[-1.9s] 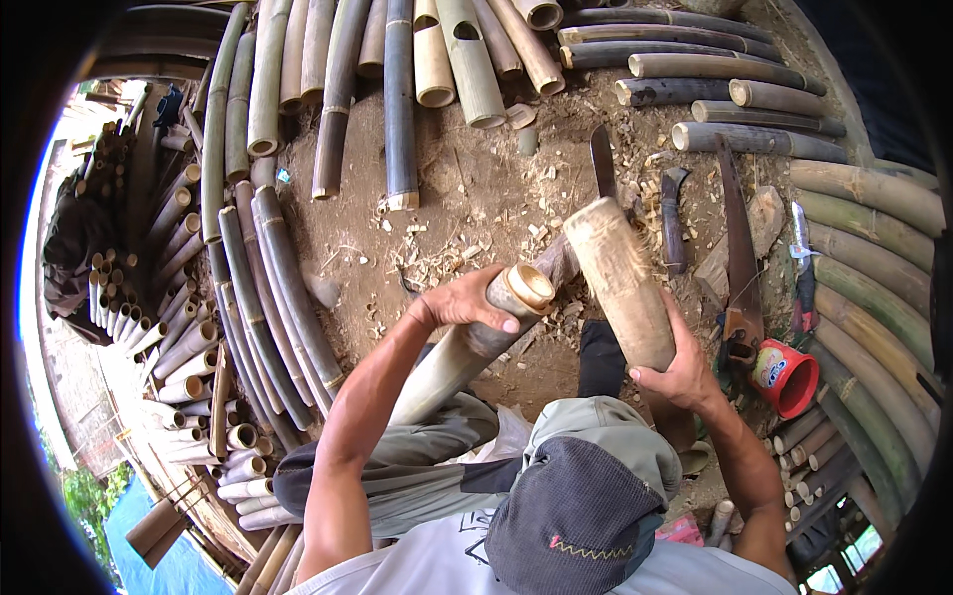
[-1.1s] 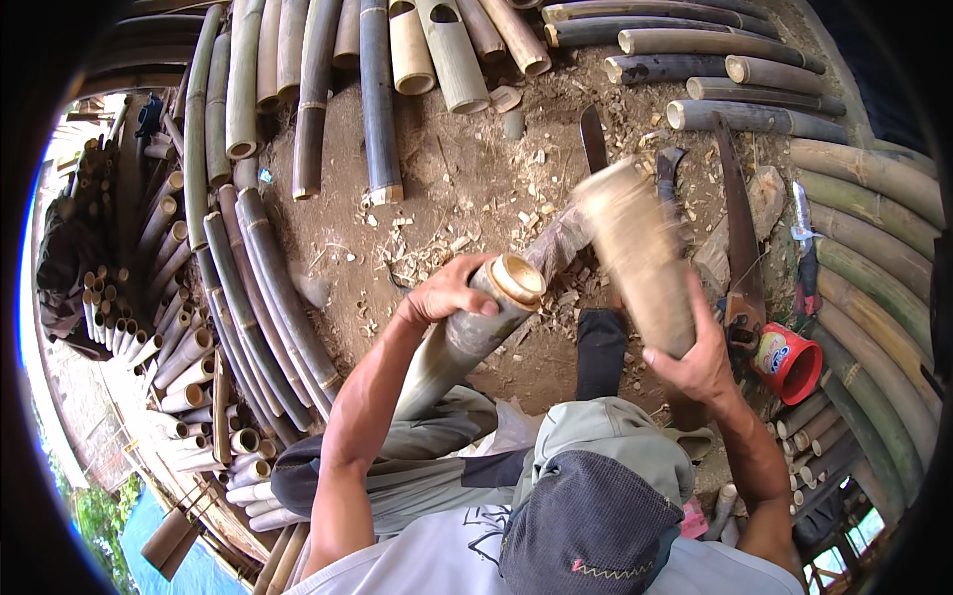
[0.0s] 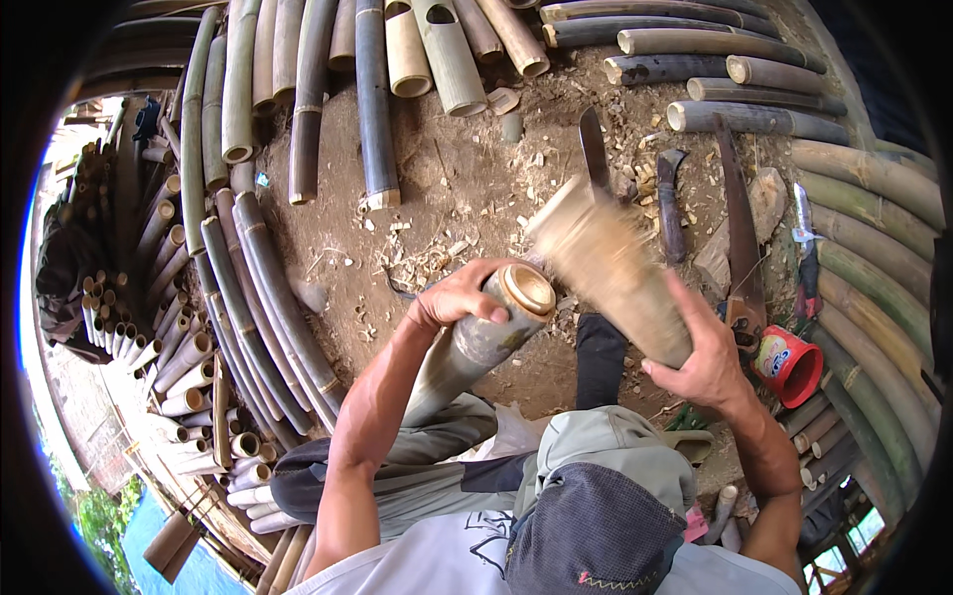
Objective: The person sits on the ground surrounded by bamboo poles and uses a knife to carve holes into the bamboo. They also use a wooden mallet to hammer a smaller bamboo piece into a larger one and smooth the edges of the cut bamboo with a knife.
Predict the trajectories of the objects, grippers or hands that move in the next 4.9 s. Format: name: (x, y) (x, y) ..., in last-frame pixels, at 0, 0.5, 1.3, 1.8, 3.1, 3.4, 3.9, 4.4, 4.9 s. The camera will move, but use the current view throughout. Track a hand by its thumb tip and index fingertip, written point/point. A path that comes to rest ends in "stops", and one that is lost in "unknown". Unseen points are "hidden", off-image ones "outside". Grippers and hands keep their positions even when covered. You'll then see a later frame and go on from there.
frayed wooden mallet: (618, 283) (598, 311) (580, 300) (584, 300) (582, 284) (583, 284) (578, 281) (602, 289) (610, 293)
thick gray-green bamboo tube: (462, 353) (456, 355) (460, 354) (461, 354) (459, 345) (461, 346) (462, 346) (452, 336) (454, 337)
left hand: (503, 319)/(538, 279) (489, 322)/(523, 267) (500, 320)/(525, 266) (503, 319)/(531, 261) (493, 316)/(521, 267) (494, 316)/(519, 263) (502, 313)/(524, 262) (483, 306)/(510, 260) (487, 310)/(511, 265)
right hand: (652, 360)/(672, 265) (642, 384)/(654, 292) (630, 373)/(636, 282) (637, 374)/(638, 278) (628, 360)/(626, 275) (631, 359)/(630, 272) (626, 357)/(622, 273) (641, 367)/(648, 287) (645, 381)/(650, 301)

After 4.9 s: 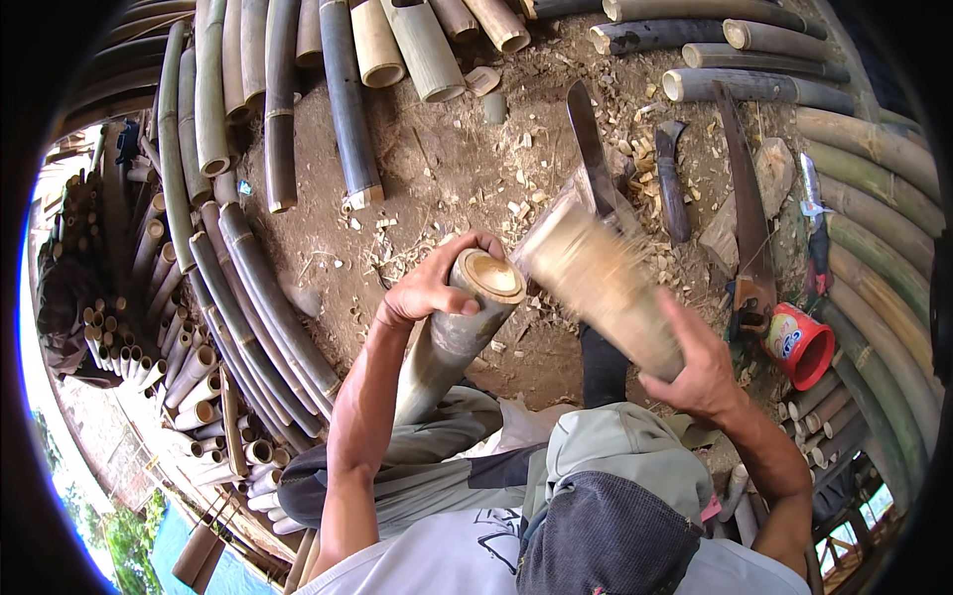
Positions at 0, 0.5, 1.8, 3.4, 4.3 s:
frayed wooden mallet: (608, 290) (646, 281) (704, 315) (697, 299) (697, 299)
thick gray-green bamboo tube: (445, 344) (446, 346) (471, 342) (502, 190) (504, 211)
reddish-brown wooden block: (573, 193) (573, 193) (573, 193) (573, 193) (490, 179)
left hand: (476, 313)/(501, 260) (456, 328)/(506, 252) (540, 293)/(516, 245) (562, 311)/(578, 278) (565, 336)/(531, 298)
right hand: (650, 376)/(653, 293) (664, 369)/(690, 282) (674, 360)/(722, 331) (577, 193)/(582, 160) (579, 182)/(559, 130)

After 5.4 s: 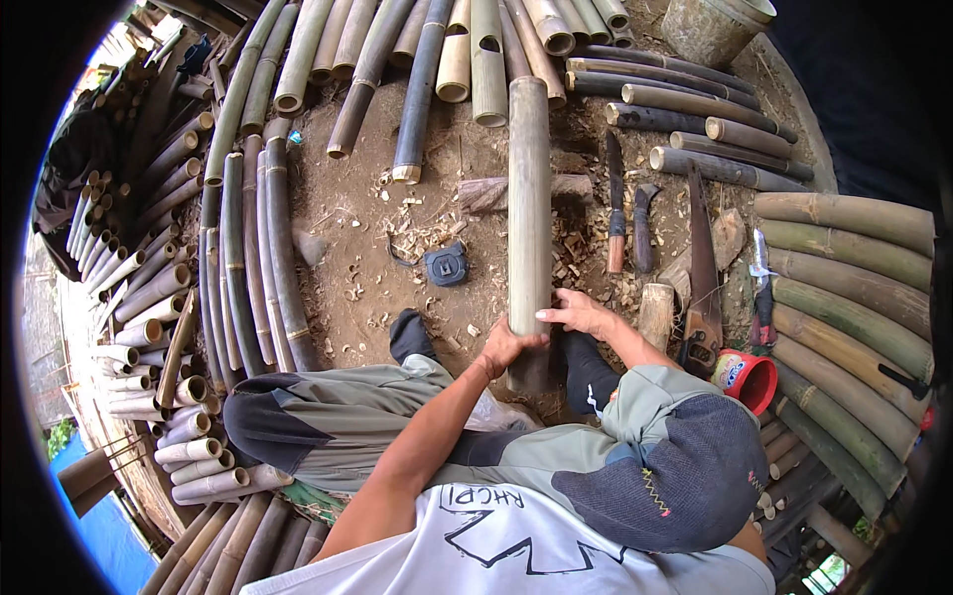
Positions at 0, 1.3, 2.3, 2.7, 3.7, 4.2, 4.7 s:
thick gray-green bamboo tube: (529, 231) (546, 234) (538, 200) stops
dark purple-gray bamboo pole: (368, 71) (368, 71) (389, 55) (383, 32) outside stops
long brown bamboo pole: (514, 45) (514, 45) (514, 45) (514, 45) (546, 70) (545, 99) (404, 112)
left hand: (547, 338)/(534, 315) (390, 230)/(368, 232) (383, 146)/(420, 158) (372, 131)/(355, 108) (568, 135)/(549, 90) (489, 94)/(502, 65) (482, 151)/(424, 134)
right hand: (538, 313)/(542, 293) (529, 244)/(557, 234) (501, 210)/(531, 183) (541, 154)/(561, 137) (585, 75)/(543, 91) (718, 113)/(739, 65) (606, 250)/(632, 227)

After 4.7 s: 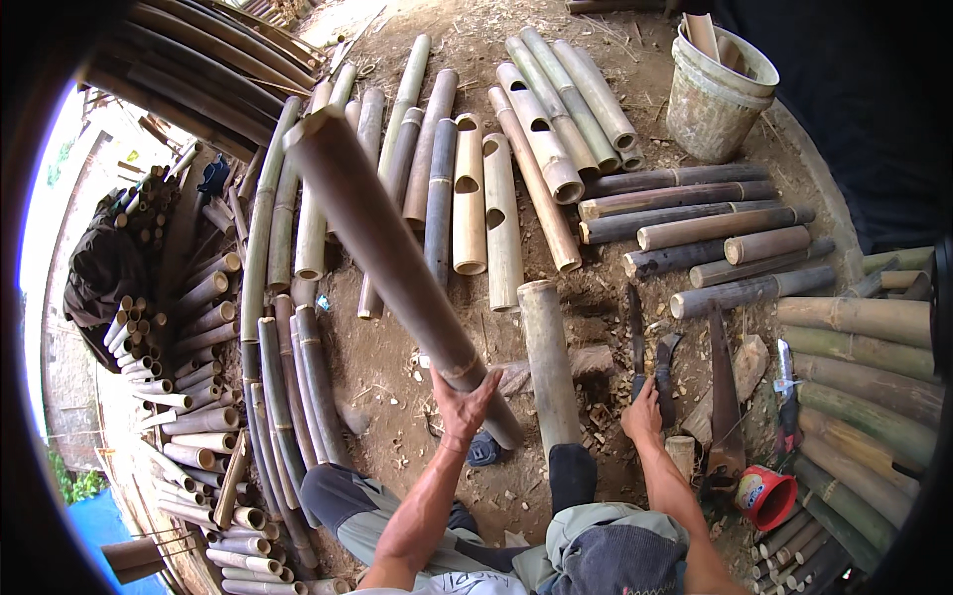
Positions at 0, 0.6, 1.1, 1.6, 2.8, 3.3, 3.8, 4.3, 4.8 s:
frayed wooden mallet: (679, 458) (679, 458) (679, 458) (679, 458) (679, 458) (679, 458) (679, 458) (679, 458) (616, 439)
long machete with wrapped handle: (637, 350) (726, 490) (779, 531) (714, 493) (672, 411) (686, 370) (647, 363) (440, 312) (434, 341)
long brown bamboo pole: (424, 312) (401, 316) (496, 252) (372, 344) (420, 449) (396, 289) (451, 168) (422, 207) (422, 207)
left hand: (502, 373)/(446, 347) (490, 357)/(464, 335) (543, 320)/(518, 303) (490, 380)/(457, 352) (476, 434)/(406, 393) (507, 326)/(466, 310) (480, 214)/(454, 210) (457, 340)/(451, 341) (444, 379)/(437, 377)
right hand: (631, 403)/(655, 376) (690, 524)/(698, 508) (792, 534)/(791, 525) (721, 492)/(721, 485) (690, 415)/(693, 407) (702, 381)/(704, 363) (637, 408)/(673, 362) (648, 536)/(685, 517) (627, 500)/(655, 452)

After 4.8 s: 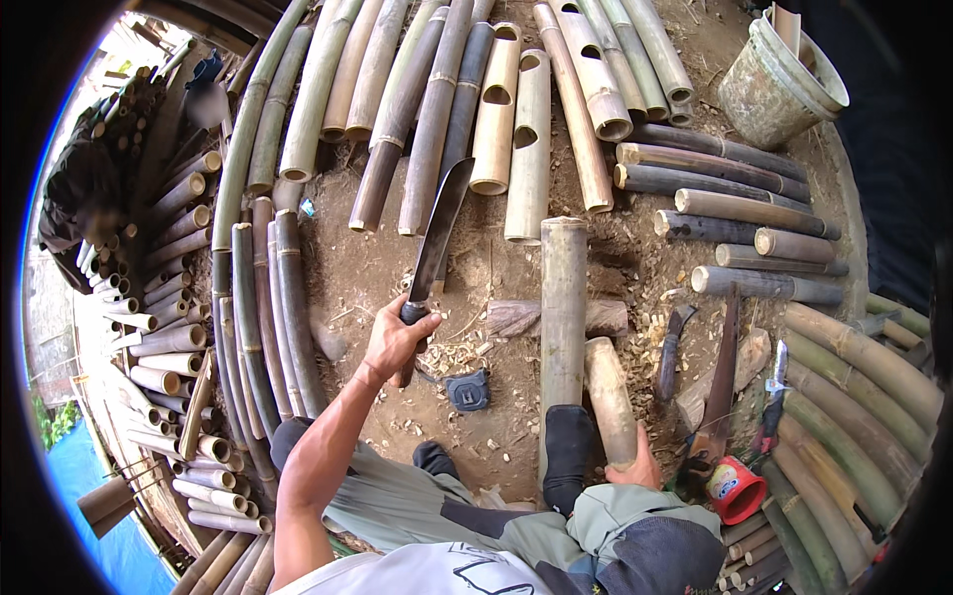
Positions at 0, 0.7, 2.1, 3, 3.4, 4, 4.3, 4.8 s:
frayed wooden mallet: (612, 405) (614, 415) (622, 278) (594, 312) (614, 277) (730, 294) (711, 297) (653, 303)
long machete with wrapped handle: (429, 268) (486, 280) (495, 306) (497, 304) (497, 306) (501, 334) (490, 366) (488, 364)
left hand: (438, 315)/(429, 311) (469, 306)/(443, 298) (483, 314)/(453, 309) (489, 311)/(444, 316) (483, 314)/(447, 318) (479, 353)/(459, 340) (454, 377)/(450, 364) (454, 374)/(448, 364)
right hand: (609, 469)/(643, 423) (610, 467)/(620, 440) (623, 372)/(667, 287) (630, 337)/(668, 275) (618, 355)/(654, 288) (701, 368)/(724, 317) (686, 376)/(719, 313) (649, 403)/(686, 327)

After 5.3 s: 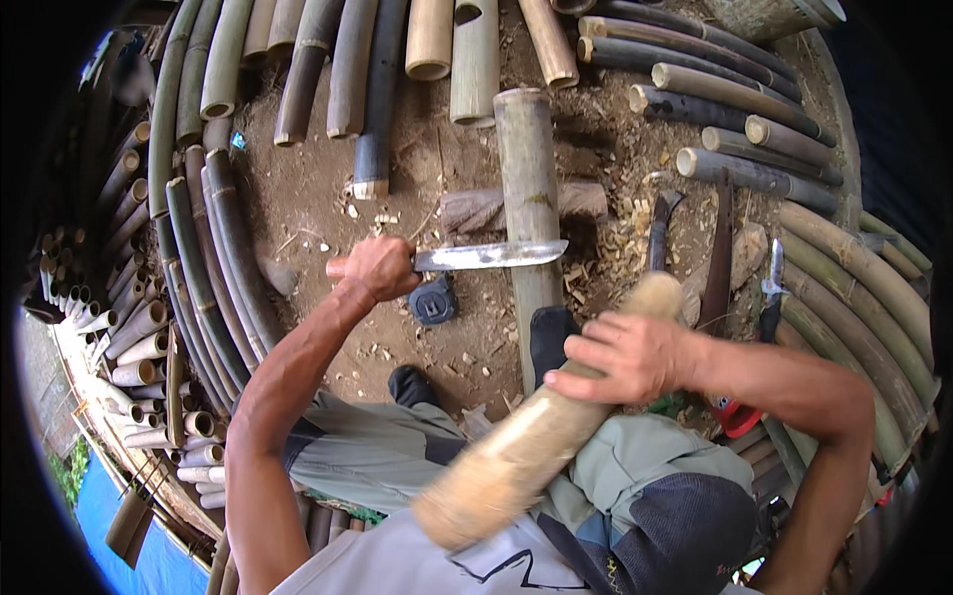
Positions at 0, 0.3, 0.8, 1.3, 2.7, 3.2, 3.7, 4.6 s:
frayed wooden mallet: (539, 431) (523, 440) (606, 264) (521, 440) (559, 188) (556, 165) (537, 231) (591, 322)
long machete with wrapped handle: (450, 259) (448, 258) (453, 246) (454, 239) (435, 197) (438, 203) (336, 265) (419, 47)
left hand: (409, 270)/(402, 263) (408, 272)/(401, 261) (411, 263)/(402, 256) (412, 247)/(407, 242) (428, 203)/(391, 209) (423, 227)/(383, 227) (408, 269)/(400, 249) (414, 92)/(389, 78)
right hand: (594, 343)/(564, 338) (602, 332)/(571, 307) (656, 289)/(633, 234) (604, 342)/(580, 295) (614, 244)/(629, 155) (610, 242)/(622, 151) (621, 278)/(615, 208) (633, 324)/(652, 311)

